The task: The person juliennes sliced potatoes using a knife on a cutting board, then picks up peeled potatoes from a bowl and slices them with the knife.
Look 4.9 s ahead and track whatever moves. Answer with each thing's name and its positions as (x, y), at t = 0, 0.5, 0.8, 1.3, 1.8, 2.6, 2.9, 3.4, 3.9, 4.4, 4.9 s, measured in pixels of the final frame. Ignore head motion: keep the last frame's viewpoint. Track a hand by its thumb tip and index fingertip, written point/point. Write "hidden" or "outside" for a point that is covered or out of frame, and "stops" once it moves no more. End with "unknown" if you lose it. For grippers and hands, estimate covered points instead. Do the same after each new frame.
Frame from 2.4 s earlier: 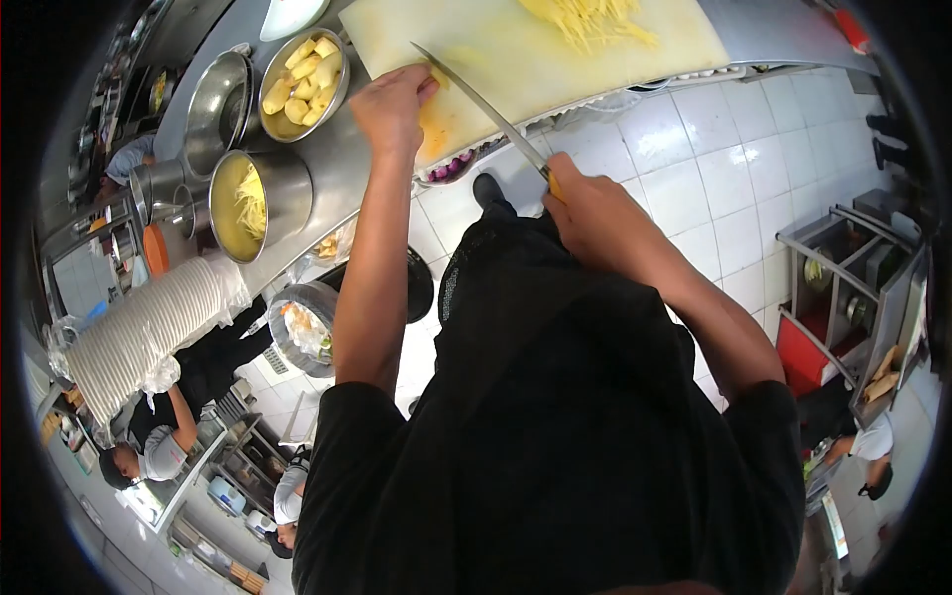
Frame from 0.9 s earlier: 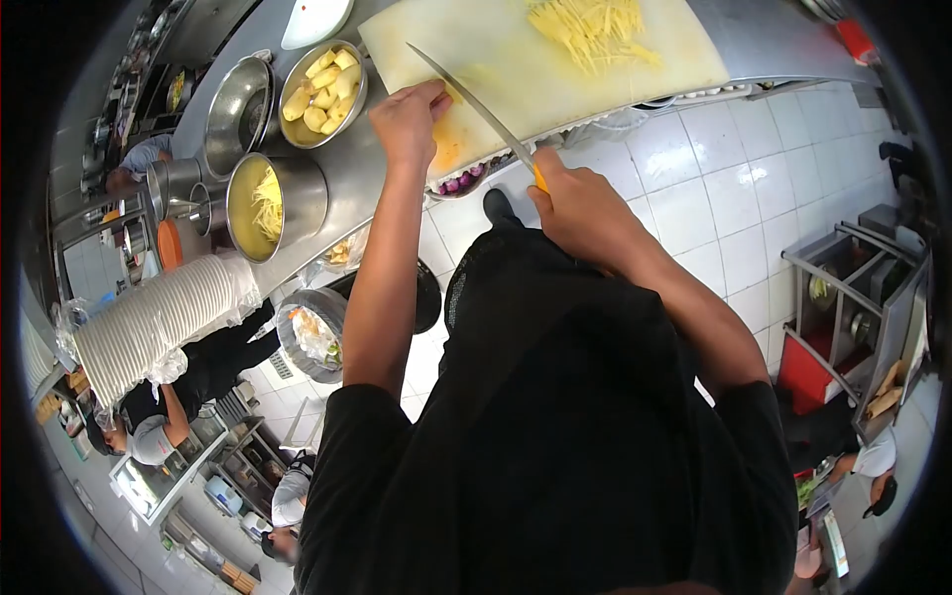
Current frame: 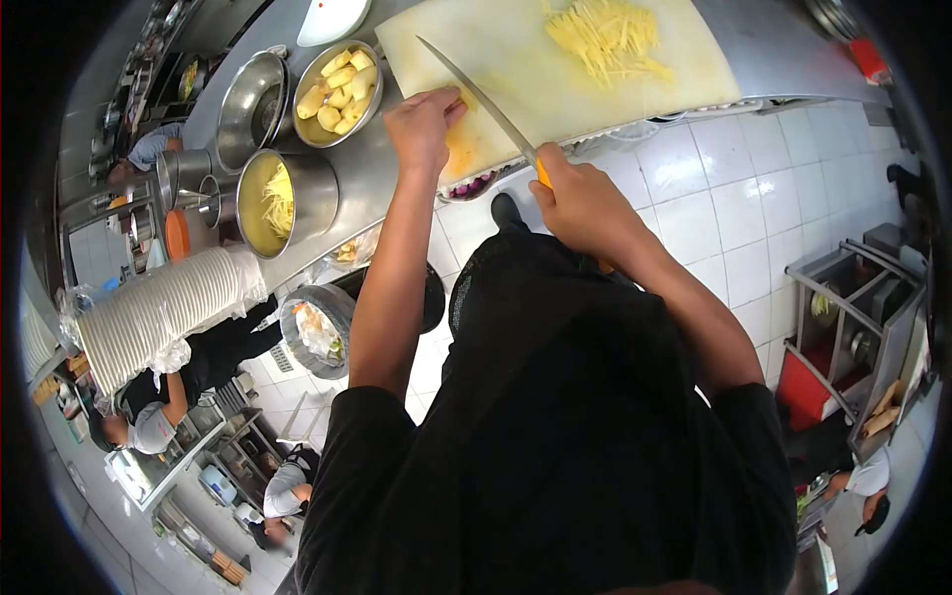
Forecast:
orange-handled chef's knife: (519, 138) (506, 133) (475, 100) (494, 117) (479, 105) (486, 111) (476, 102) (483, 105) (484, 109) (482, 109) (475, 103)
right hand: (534, 185)/(547, 166) (524, 175)/(537, 159) (487, 131)/(498, 117) (513, 156)/(527, 141) (491, 140)/(506, 126) (503, 146)/(518, 134) (486, 131)/(501, 120) (499, 140)/(512, 127) (500, 142)/(514, 132) (497, 144)/(510, 131) (487, 136)/(500, 124)

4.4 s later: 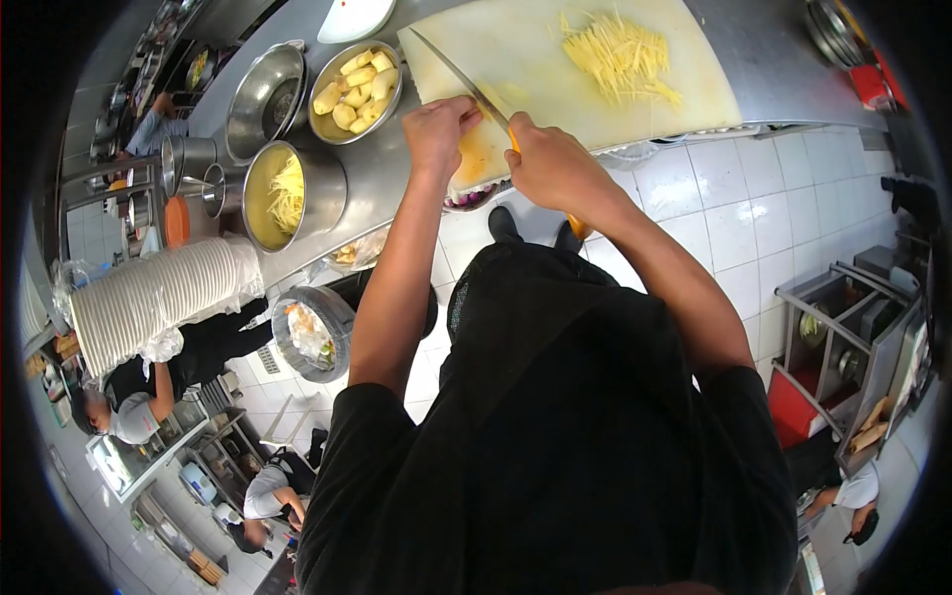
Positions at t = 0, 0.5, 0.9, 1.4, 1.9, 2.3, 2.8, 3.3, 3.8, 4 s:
orange-handled chef's knife: (501, 119) (494, 113) (489, 107) (499, 114) (502, 119) (499, 115) (486, 112) (487, 113) (483, 112) (500, 112)
right hand: (513, 153)/(526, 142) (503, 145)/(516, 135) (497, 135)/(509, 125) (509, 147)/(523, 136) (514, 153)/(527, 142) (510, 148)/(524, 138) (497, 148)/(502, 130) (498, 152)/(510, 131) (496, 150)/(506, 127) (501, 146)/(511, 122)

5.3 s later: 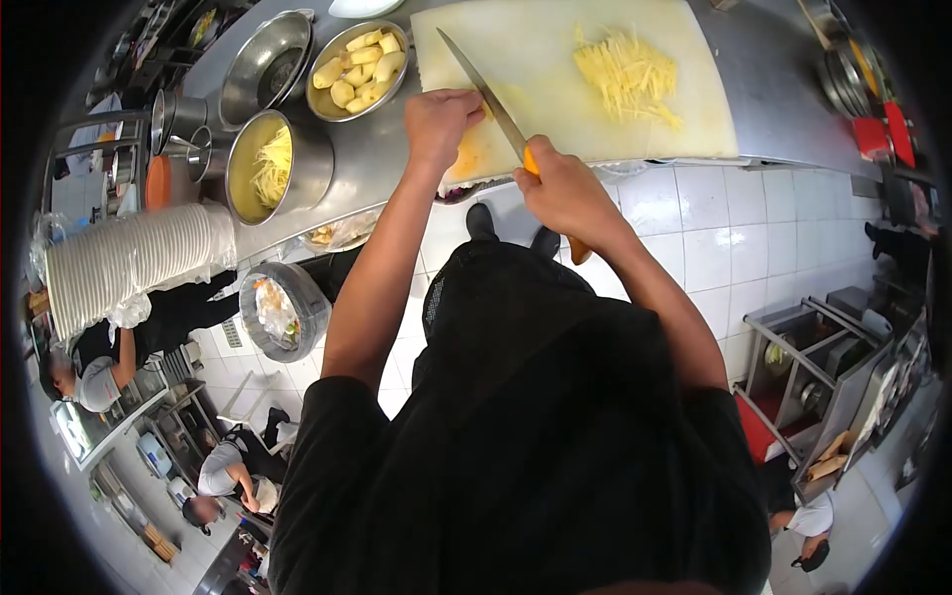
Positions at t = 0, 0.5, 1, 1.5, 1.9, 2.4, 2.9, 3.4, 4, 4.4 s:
orange-handled chef's knife: (512, 132) (511, 132) (509, 132) (508, 131) (506, 130) (507, 129) (505, 123) (502, 123) (497, 116) (495, 112)
right hand: (520, 170)/(538, 161) (520, 170)/(535, 162) (519, 171)/(533, 164) (518, 173)/(534, 164) (515, 172)/(531, 165) (514, 170)/(530, 163) (512, 161)/(529, 150) (511, 161)/(528, 155) (503, 152)/(520, 146) (500, 146)/(515, 139)

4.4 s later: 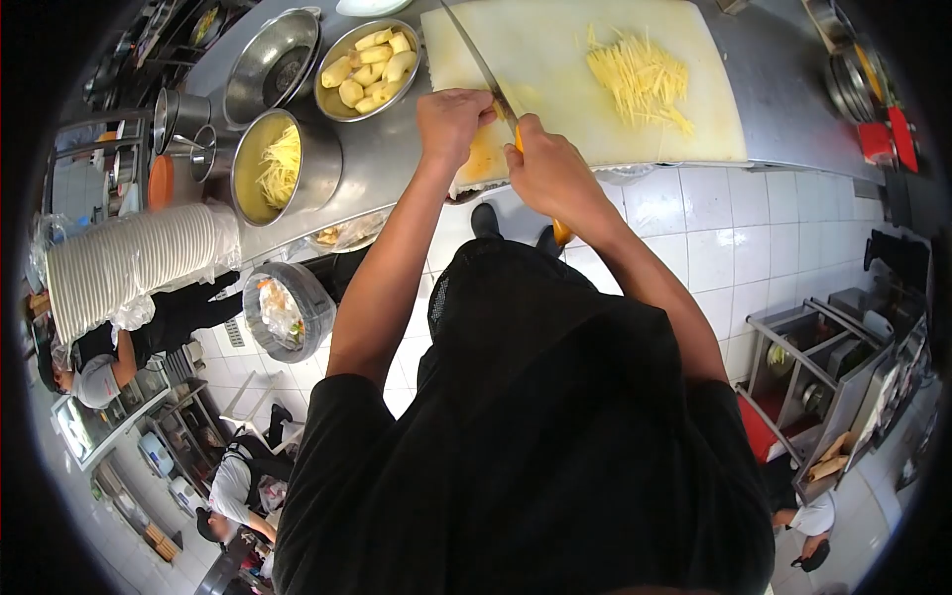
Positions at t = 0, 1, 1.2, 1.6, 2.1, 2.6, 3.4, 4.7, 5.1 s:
orange-handled chef's knife: (509, 115) (500, 106) (501, 102) (512, 110) (508, 114) (508, 112) (500, 106) (518, 95) (556, 108)
right hand: (513, 148)/(528, 142) (502, 137)/(518, 129) (505, 134)/(521, 127) (516, 146)/(535, 139) (514, 151)/(530, 143) (514, 148)/(530, 141) (503, 136)/(519, 128) (518, 126)/(535, 118) (555, 142)/(573, 140)

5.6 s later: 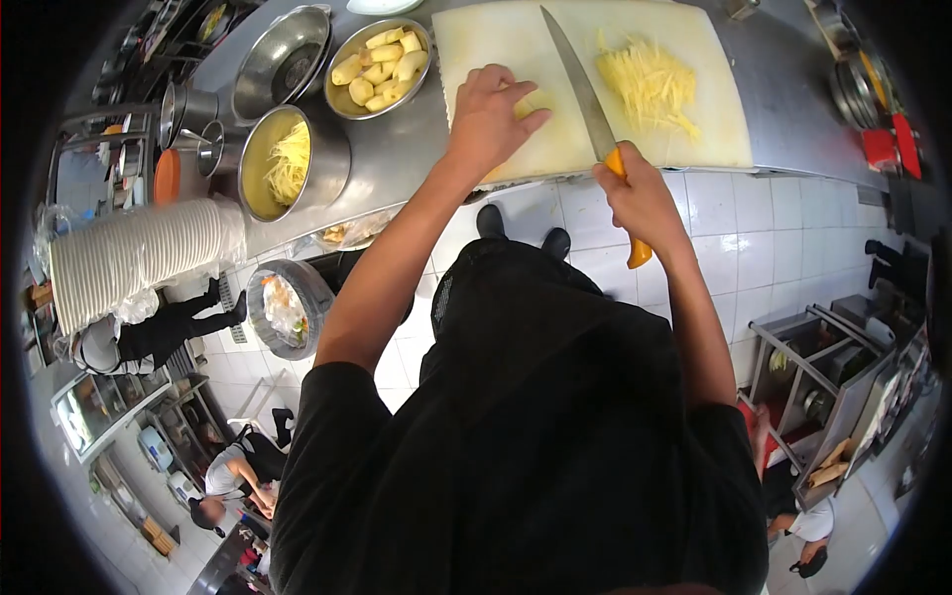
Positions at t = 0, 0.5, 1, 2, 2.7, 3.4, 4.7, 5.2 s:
orange-handled chef's knife: (599, 132) (601, 135) (601, 132) (581, 144) (554, 146) (538, 138) (535, 132) (534, 131)
peeled potato piece: (531, 103) (546, 108) (535, 106) (510, 103) (510, 105) (511, 105) (517, 110) (518, 112)
left hand: (537, 113)/(532, 92) (541, 118)/(539, 105) (546, 95)/(540, 96) (502, 112)/(497, 98) (505, 121)/(506, 110) (500, 118)/(506, 109) (505, 104)/(507, 95) (505, 104)/(508, 95)
right hand: (601, 168)/(614, 172) (600, 169)/(611, 170) (601, 169)/(613, 174) (584, 182)/(598, 176) (555, 183)/(570, 168) (542, 178)/(551, 134) (547, 171)/(549, 113) (542, 167)/(546, 108)

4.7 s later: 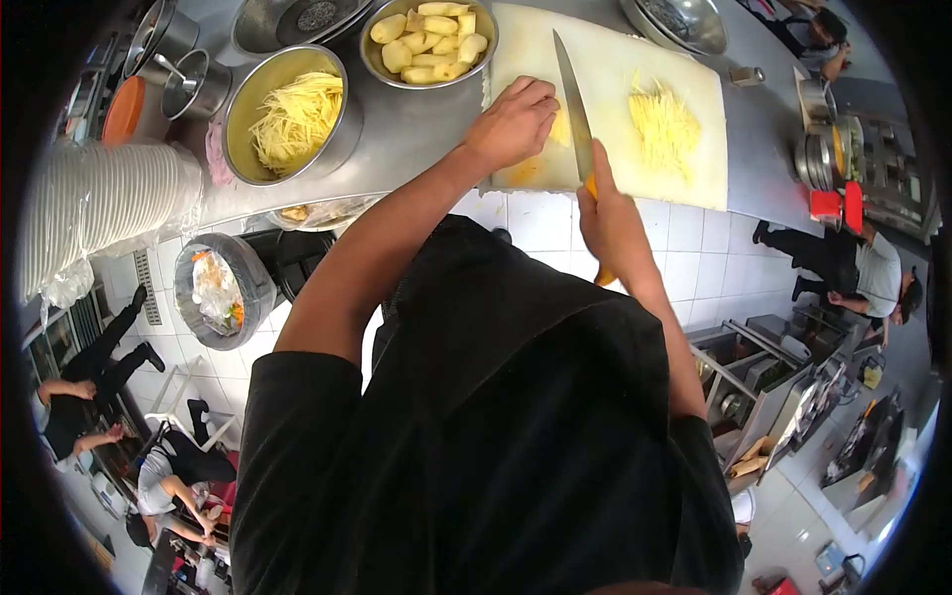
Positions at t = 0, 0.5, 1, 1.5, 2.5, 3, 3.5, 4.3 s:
orange-handled chef's knife: (583, 153) (583, 152) (580, 146) (576, 122) (576, 109) (570, 93) (567, 100) (579, 129)
right hand: (585, 191)/(600, 140) (583, 186)/(598, 134) (577, 178)/(592, 127) (576, 156)/(593, 104) (575, 139)/(590, 92) (572, 128)/(586, 81) (566, 134)/(580, 86) (580, 163)/(592, 115)

